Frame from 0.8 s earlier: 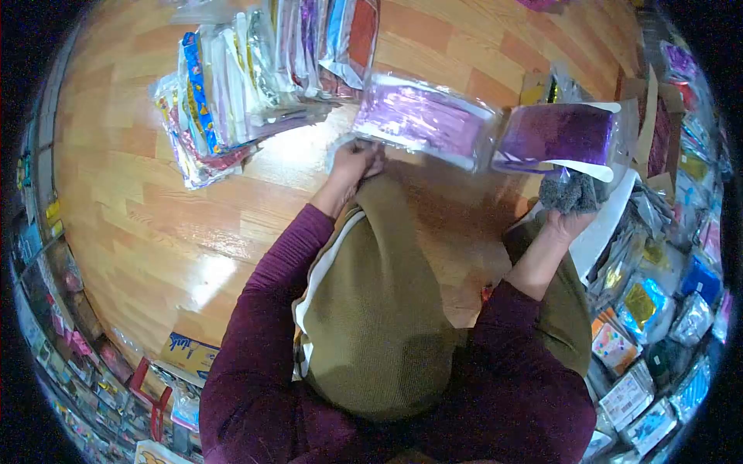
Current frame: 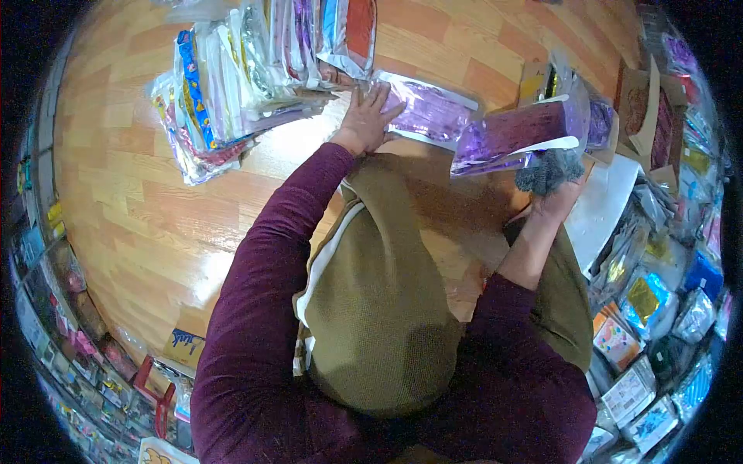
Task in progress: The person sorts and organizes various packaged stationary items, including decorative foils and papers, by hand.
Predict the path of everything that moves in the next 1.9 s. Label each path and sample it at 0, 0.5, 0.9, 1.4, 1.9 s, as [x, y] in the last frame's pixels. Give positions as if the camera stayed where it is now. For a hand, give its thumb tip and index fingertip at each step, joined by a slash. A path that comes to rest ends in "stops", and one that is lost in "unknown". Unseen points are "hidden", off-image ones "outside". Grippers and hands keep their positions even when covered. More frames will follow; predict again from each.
light purple foil packet: [427, 113] [428, 121] [428, 131] stops
dark purple foil packet: [519, 136] [545, 123] [503, 84] [485, 56] [438, 85]
grey cleaning cloth: [548, 172] [569, 157] [554, 112] [505, 89] hidden
left hand: [398, 133]/[404, 101] [385, 86]/[394, 67] [394, 101]/[392, 91] [386, 116]/[386, 115] [373, 112]/[372, 116]
right hand: [557, 159]/[562, 150] [567, 141]/[581, 132] [557, 97]/[572, 91] [505, 89]/[514, 76] [398, 159]/[390, 140]

